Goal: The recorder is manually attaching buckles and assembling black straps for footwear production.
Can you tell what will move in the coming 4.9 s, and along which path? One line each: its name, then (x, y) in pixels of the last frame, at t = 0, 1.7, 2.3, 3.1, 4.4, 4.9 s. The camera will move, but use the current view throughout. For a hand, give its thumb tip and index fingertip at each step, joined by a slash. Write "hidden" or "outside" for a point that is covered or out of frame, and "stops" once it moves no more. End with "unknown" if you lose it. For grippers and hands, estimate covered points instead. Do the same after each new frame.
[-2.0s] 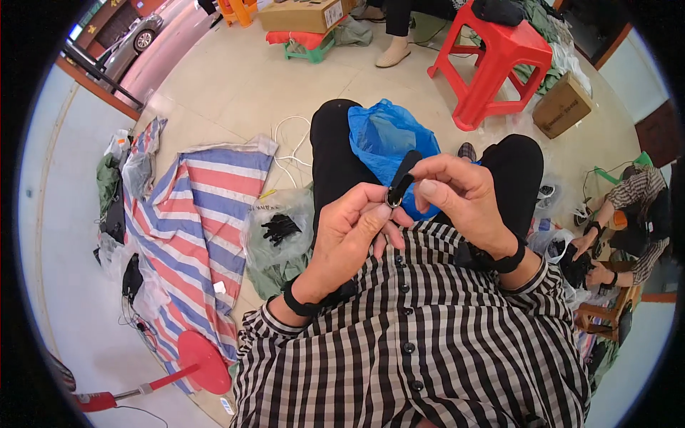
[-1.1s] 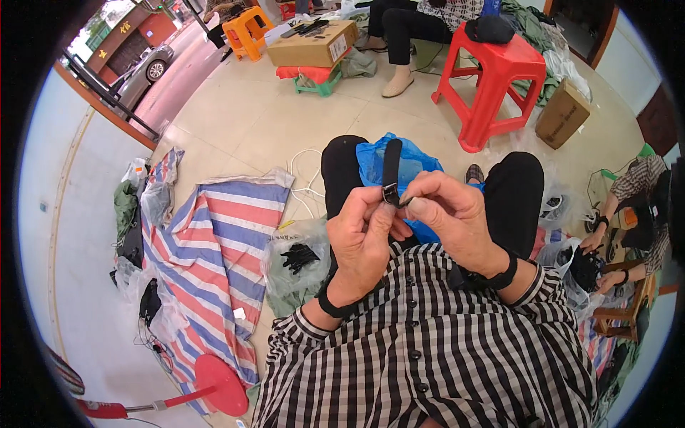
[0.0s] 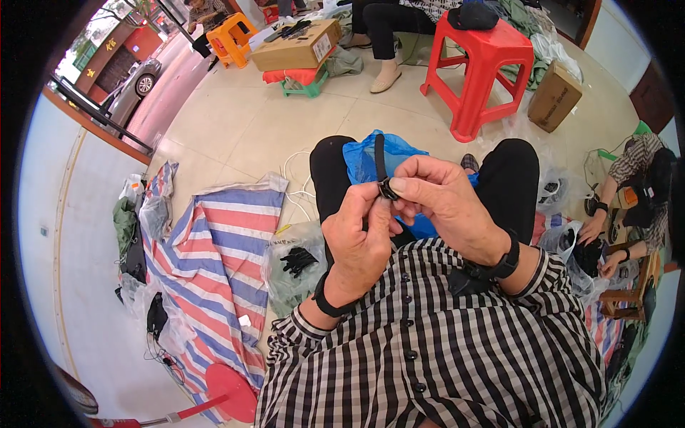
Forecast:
black strap with metal buckle: (382, 177) (394, 219) (417, 199) (413, 207) (390, 220) (287, 275)
left hand: (383, 196)/(387, 189) (389, 219)/(395, 213) (411, 219)/(416, 214) (403, 223)/(410, 214) (385, 235)/(383, 229) (277, 274)/(277, 273)
right hand: (399, 178)/(397, 188) (397, 211)/(395, 209) (423, 183)/(420, 192) (417, 182)/(422, 190) (391, 227)/(392, 218) (445, 159)/(440, 158)

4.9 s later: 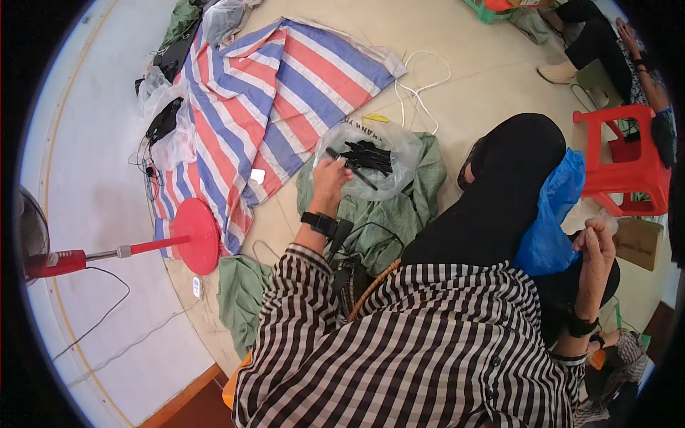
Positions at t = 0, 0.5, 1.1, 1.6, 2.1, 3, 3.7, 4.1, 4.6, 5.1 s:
blue plastic bag: (552, 216) (552, 216) (497, 207) (503, 202) (495, 200) (550, 209) (528, 200) (532, 200) (548, 195) (540, 202)
left hand: (341, 159)/(341, 158) (351, 173)/(354, 172) (523, 230)/(552, 215) (506, 228)/(521, 224) (501, 226)/(516, 219) (514, 184)/(531, 185) (526, 191)/(544, 191) (512, 201)/(534, 195) (534, 211)/(563, 194) (522, 193)/(538, 184)
right hand: (591, 229)/(587, 222) (578, 229)/(573, 228) (490, 236)/(489, 233) (475, 211)/(471, 210) (474, 204)/(468, 198) (588, 217)/(579, 212) (510, 210)/(507, 203) (476, 143)/(471, 137) (437, 109)/(429, 106) (534, 195)/(528, 191)

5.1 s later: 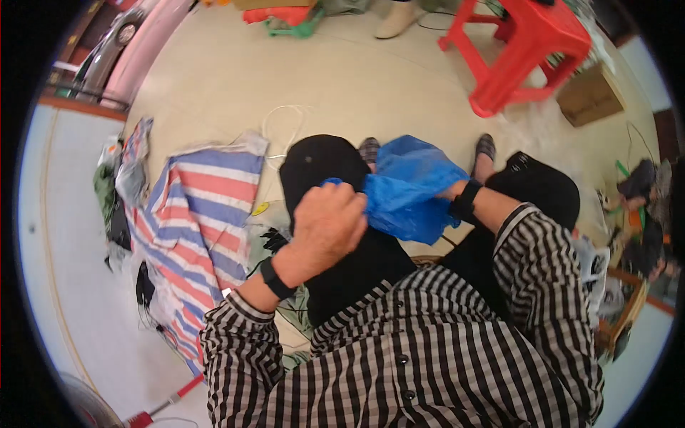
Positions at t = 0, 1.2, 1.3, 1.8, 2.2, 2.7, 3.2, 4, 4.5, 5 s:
blue plastic bag: (409, 190) (366, 94) (333, 68) (184, 126) (194, 189) (207, 193) stops
black strap: hidden (501, 130) (493, 131) (485, 144) (468, 152) (492, 226) (478, 244) (500, 246) (373, 177) (310, 163)
left hand: (359, 218)/(364, 200) outside (75, 62)/(84, 57) (108, 149)/(109, 149) (141, 187)/(128, 177) (468, 245)/(471, 226) (463, 246)/(469, 239) (482, 251)/(480, 249) (368, 187)/(369, 181) (299, 188)/(301, 172)
right hand: (405, 184)/(399, 182) (539, 155)/(528, 138) (540, 151)/(530, 134) (532, 155)/(521, 141) (518, 156)/(506, 143) (517, 214)/(504, 207) (507, 249)/(497, 234) (530, 242)/(524, 231) (536, 209)/(533, 203) (552, 215)/(549, 213)

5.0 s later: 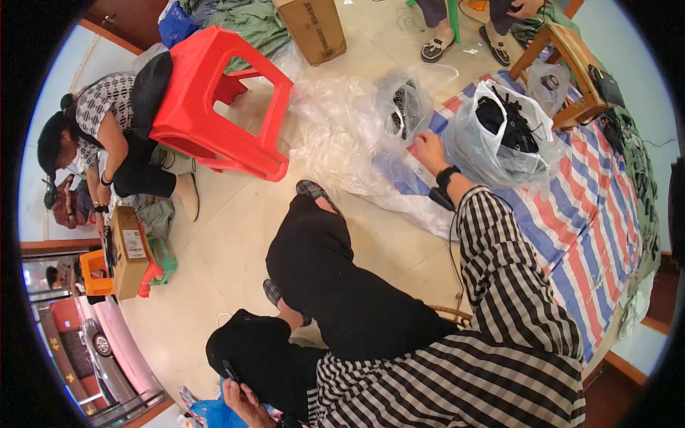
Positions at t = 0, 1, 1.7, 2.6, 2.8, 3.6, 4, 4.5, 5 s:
black strap: (232, 374) hidden (234, 367) (275, 402) (280, 400) (254, 415) (252, 408) (255, 400) (256, 399)
small metal buckle: hidden hidden hidden (259, 383) (296, 363) (269, 410) (264, 402) (261, 393) (267, 395)
left hand: (243, 390)/(235, 383) (217, 381)/(223, 384) (244, 378)/(242, 377) (282, 409)/(278, 402) (291, 406)/(288, 400) (261, 420)/(260, 412) (261, 415)/(261, 405) (263, 406)/(263, 398) (263, 405)/(264, 398)
right hand: (417, 138)/(414, 139) (412, 130)/(412, 128) (435, 116)/(430, 113) (263, 382)/(255, 382) (296, 363)/(292, 363) (272, 409)/(257, 404) (268, 400)/(254, 398) (262, 390)/(250, 386) (269, 396)/(259, 392)

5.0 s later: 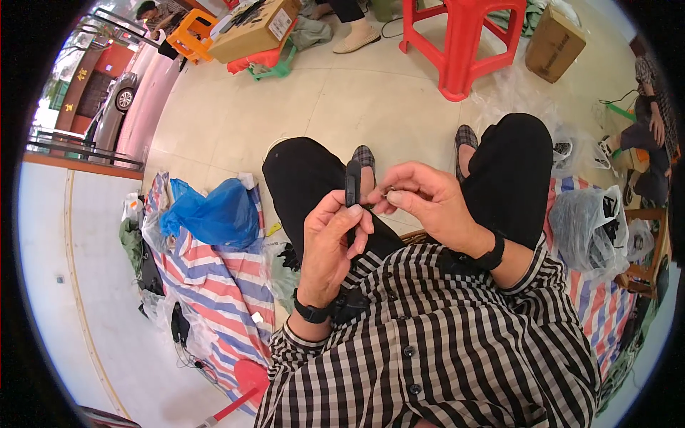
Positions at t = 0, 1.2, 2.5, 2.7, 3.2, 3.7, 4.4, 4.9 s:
black strap: (352, 194) (335, 204) (378, 223) stops
small metal buckle: (387, 195) (376, 206) (395, 189) (393, 197) (392, 204) (394, 208) (393, 204) (389, 210)
left hand: (353, 205)/(362, 201) (365, 208)/(370, 213) (373, 229)/(389, 233) (372, 225)/(393, 233) (369, 226)/(388, 237) (374, 226)/(389, 236) (372, 230)/(390, 231) (369, 230)/(386, 231)
right hand: (391, 197)/(380, 186) (387, 214)/(376, 192) (404, 186)/(389, 180) (403, 193)/(387, 190) (399, 201)/(384, 194) (401, 210)/(387, 197) (403, 209)/(387, 196) (401, 220)/(390, 201)

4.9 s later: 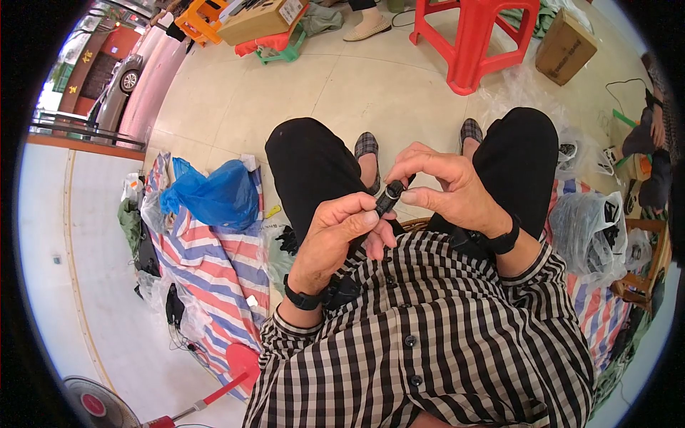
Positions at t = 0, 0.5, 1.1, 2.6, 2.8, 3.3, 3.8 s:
black strap: (385, 202) (385, 206) (343, 243) (361, 228) (372, 225) (354, 221) hidden
small metal buckle: (394, 192) (383, 208) (343, 244) (359, 232) (359, 227) hidden hidden
left hand: (373, 211)/(389, 213) (369, 214)/(386, 224) (329, 253)/(354, 256) (353, 236)/(369, 248) (353, 232)/(368, 239) (341, 233)/(345, 216) (352, 227)/(352, 235)
right hand: (406, 202)/(395, 183) (401, 212)/(396, 189) (362, 252)/(341, 223) (362, 247)/(354, 224) (363, 249)/(356, 228) (379, 222)/(369, 206) (366, 239)/(368, 228)

